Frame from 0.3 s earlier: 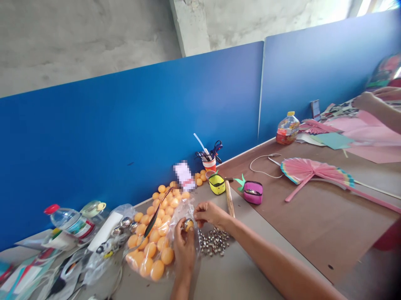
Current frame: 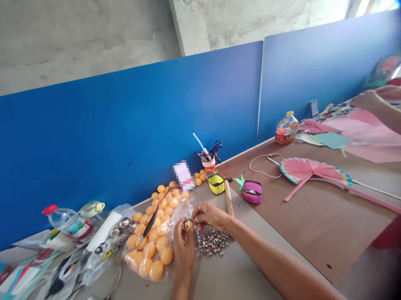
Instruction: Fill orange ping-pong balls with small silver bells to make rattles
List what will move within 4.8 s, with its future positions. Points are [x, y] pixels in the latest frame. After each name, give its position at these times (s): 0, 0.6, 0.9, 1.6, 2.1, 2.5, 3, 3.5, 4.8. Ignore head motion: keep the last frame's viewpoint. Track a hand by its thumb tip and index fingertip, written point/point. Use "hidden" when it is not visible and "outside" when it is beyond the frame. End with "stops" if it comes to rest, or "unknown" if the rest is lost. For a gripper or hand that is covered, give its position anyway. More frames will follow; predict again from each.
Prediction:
right hand: [194, 221]/[194, 218] [194, 224]/[193, 226] [195, 225]/[194, 226] [196, 219]/[196, 216] [192, 211]/[196, 211] [193, 219]/[193, 215] [193, 223]/[192, 224] [197, 225]/[195, 224] [205, 226]/[200, 226]

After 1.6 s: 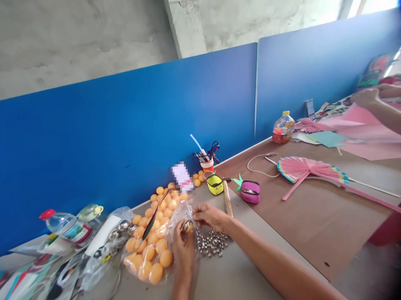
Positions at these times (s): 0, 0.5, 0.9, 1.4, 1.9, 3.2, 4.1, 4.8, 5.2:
right hand: [195, 220]/[195, 217] [191, 212]/[195, 212] [192, 220]/[192, 216] [192, 224]/[191, 225] [196, 227]/[194, 225] [204, 227]/[199, 227] [197, 219]/[195, 219] [192, 223]/[192, 223] [194, 225]/[194, 225]

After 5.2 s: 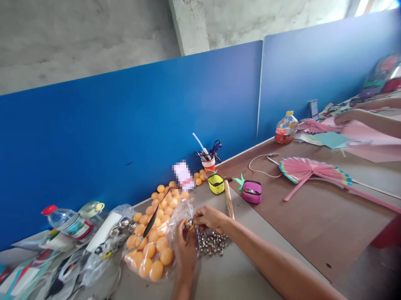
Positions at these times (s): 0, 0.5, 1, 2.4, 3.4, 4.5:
right hand: [194, 223]/[195, 224] [194, 224]/[194, 221] [194, 224]/[194, 221] [207, 237]/[202, 237] [194, 222]/[192, 218] [192, 226]/[193, 224]

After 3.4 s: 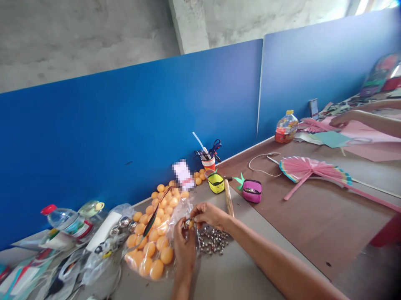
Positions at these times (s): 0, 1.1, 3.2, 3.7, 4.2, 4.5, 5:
right hand: [194, 221]/[192, 217] [192, 225]/[193, 224] [195, 224]/[196, 225] [196, 223]/[198, 225] [208, 231]/[201, 227] [204, 224]/[199, 224] [202, 222]/[199, 223]

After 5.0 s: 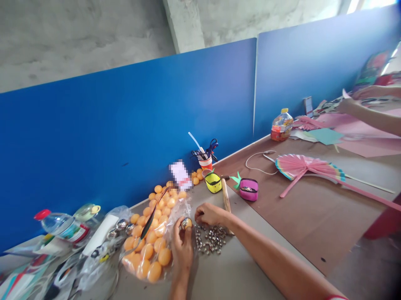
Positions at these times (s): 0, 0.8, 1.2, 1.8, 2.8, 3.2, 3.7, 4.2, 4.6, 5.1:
right hand: [199, 222]/[197, 224] [191, 223]/[190, 222] [191, 224]/[190, 222] [191, 222]/[191, 219] [196, 224]/[193, 224] [191, 219]/[192, 215] [190, 226]/[190, 225] [191, 226]/[189, 226] [191, 227]/[190, 219] [196, 195]/[200, 200]

